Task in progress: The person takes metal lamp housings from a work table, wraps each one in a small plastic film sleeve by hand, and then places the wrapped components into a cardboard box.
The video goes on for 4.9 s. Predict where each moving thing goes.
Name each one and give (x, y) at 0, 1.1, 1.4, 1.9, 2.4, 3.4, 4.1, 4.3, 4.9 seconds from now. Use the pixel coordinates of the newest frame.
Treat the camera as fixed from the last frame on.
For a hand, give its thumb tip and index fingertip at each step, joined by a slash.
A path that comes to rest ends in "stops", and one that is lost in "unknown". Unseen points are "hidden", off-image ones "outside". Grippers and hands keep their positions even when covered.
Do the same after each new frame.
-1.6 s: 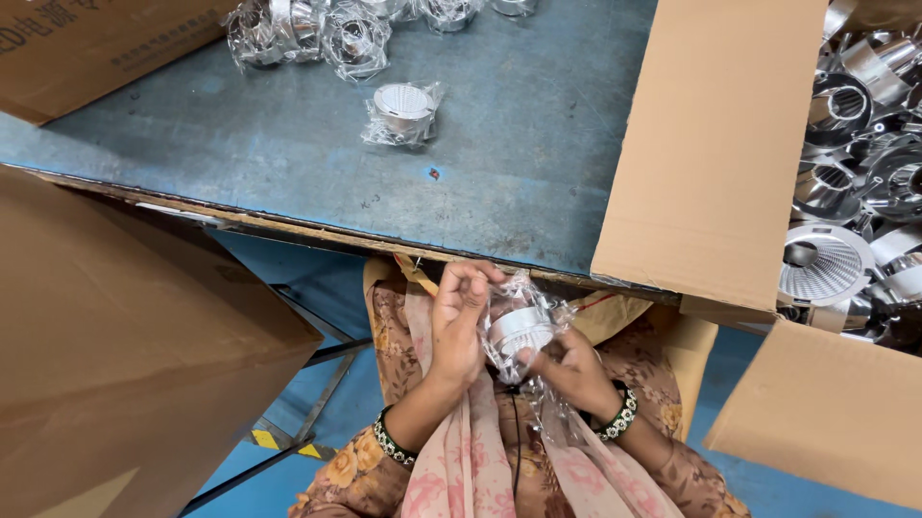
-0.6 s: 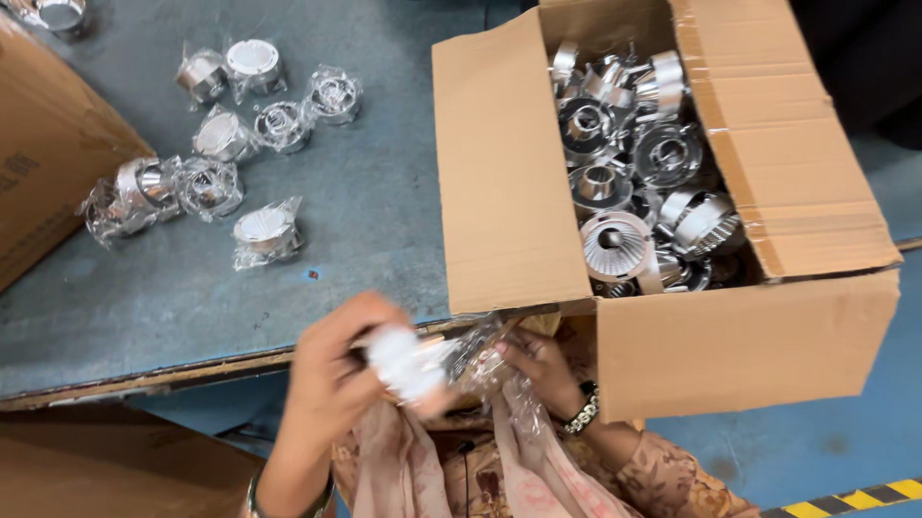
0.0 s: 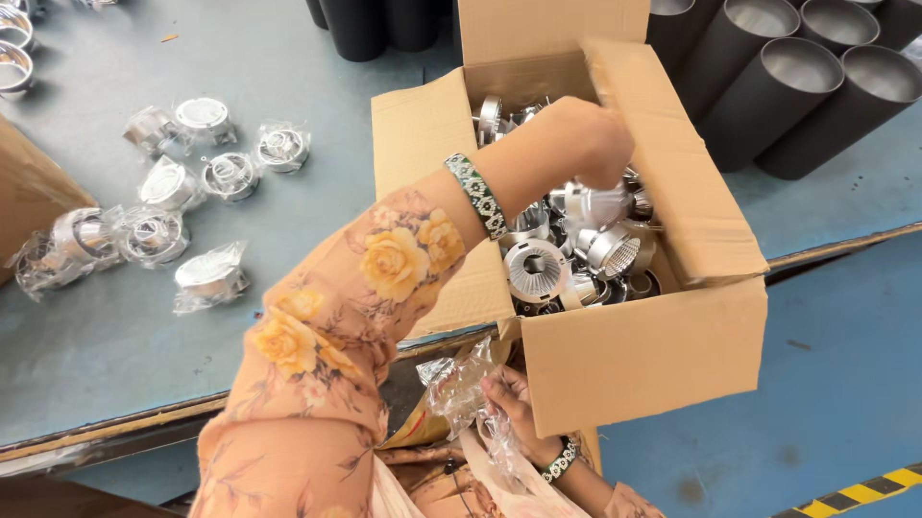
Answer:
silver ribbed lamp housing: (210, 278) (210, 278) (193, 268) (220, 266) (312, 396) (371, 412) (387, 406) (386, 413) (386, 423)
clear plastic sleeve: (209, 286) (209, 286) (197, 269) (223, 269) (313, 401) (374, 408) (391, 405) (394, 409) (401, 423)
left hand: (600, 163)/(619, 152) (235, 222)/(223, 191) (214, 274)/(202, 241) (255, 297)/(207, 242) (266, 397)/(317, 371) (388, 432)/(374, 365) (403, 440)/(378, 369) (404, 457)/(390, 373) (400, 460)/(403, 393)
right hand: (486, 382)/(491, 397) (379, 395)/(376, 385) (448, 377)/(453, 372) (443, 389)/(448, 388) (390, 409)/(385, 365) (395, 412)/(386, 390) (402, 425)/(407, 414) (403, 427)/(410, 417) (420, 425)/(422, 418)

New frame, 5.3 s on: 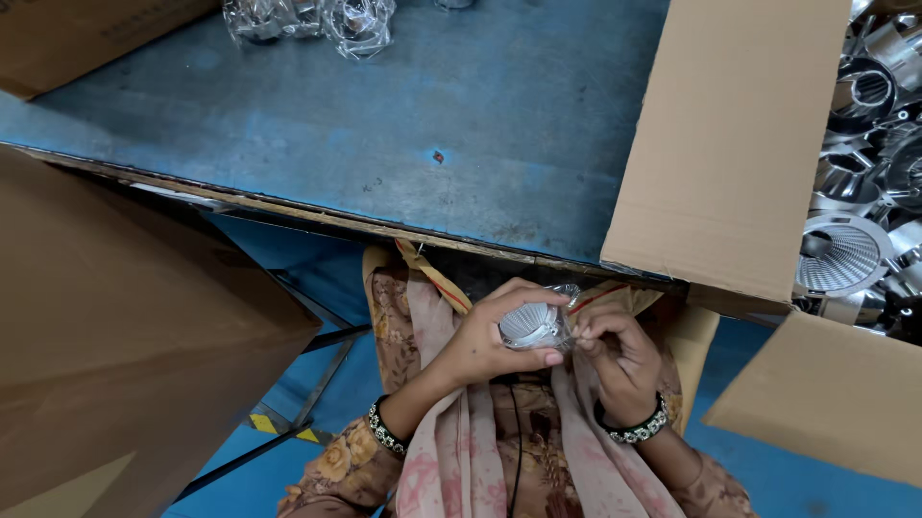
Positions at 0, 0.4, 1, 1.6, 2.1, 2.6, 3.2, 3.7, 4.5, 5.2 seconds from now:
silver ribbed lamp housing: (530, 325) (517, 302) (528, 316) (587, 352) outside outside hidden hidden hidden hidden
clear plastic sleeve: (549, 325) (537, 316) (548, 323) (565, 373) (545, 310) (536, 303) (457, 236) (467, 243) (483, 255) (533, 350)
plastic-wrapped silver lamp housing: outside outside outside outside outside outside outside outside (527, 242) (584, 329)
left hand: (557, 363)/(563, 301) (501, 303)/(529, 264) (552, 348)/(543, 285) (555, 388)/(572, 313) (520, 305)/(530, 279) (516, 298)/(525, 266) (435, 209)/(432, 225) outside (524, 273)/(511, 220) (570, 356)/(564, 327)
right hand: (582, 338)/(590, 336) (590, 332)/(599, 327) (586, 338)/(582, 326) (645, 380)/(644, 368) outside outside outside (758, 324)/(781, 305) (586, 385)/(629, 317) (578, 366)/(588, 282)

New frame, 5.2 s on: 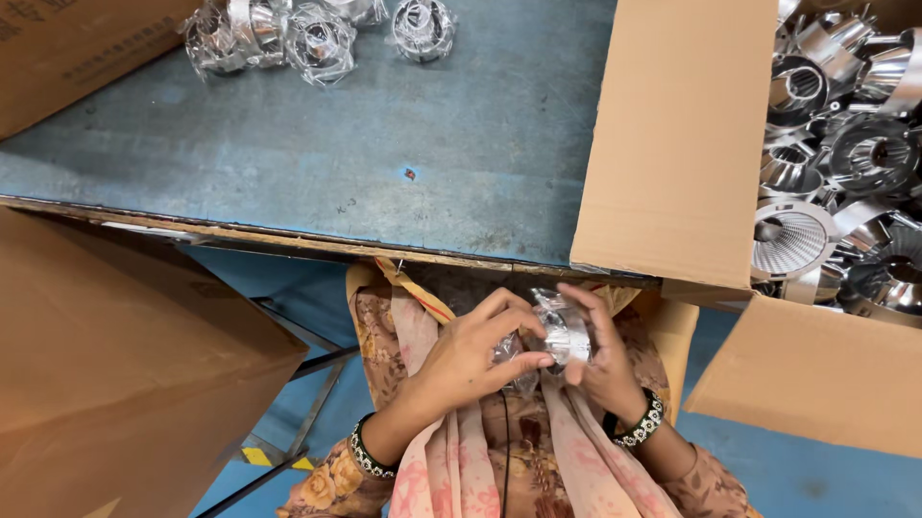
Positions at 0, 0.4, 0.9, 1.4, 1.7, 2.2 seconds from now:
plastic-wrapped silver lamp housing: (563, 332) (560, 340) (566, 357) (552, 359) (580, 339) (561, 334)
left hand: (546, 359)/(540, 331) (538, 347)/(534, 330) (539, 343)/(540, 333) (529, 342)/(524, 331) (519, 337)/(519, 339) (536, 352)/(526, 333)
right hand: (557, 369)/(564, 287) (552, 378)/(544, 306) (555, 384)/(548, 318) (542, 390)/(538, 323) (573, 374)/(579, 321) (576, 369)/(573, 300)

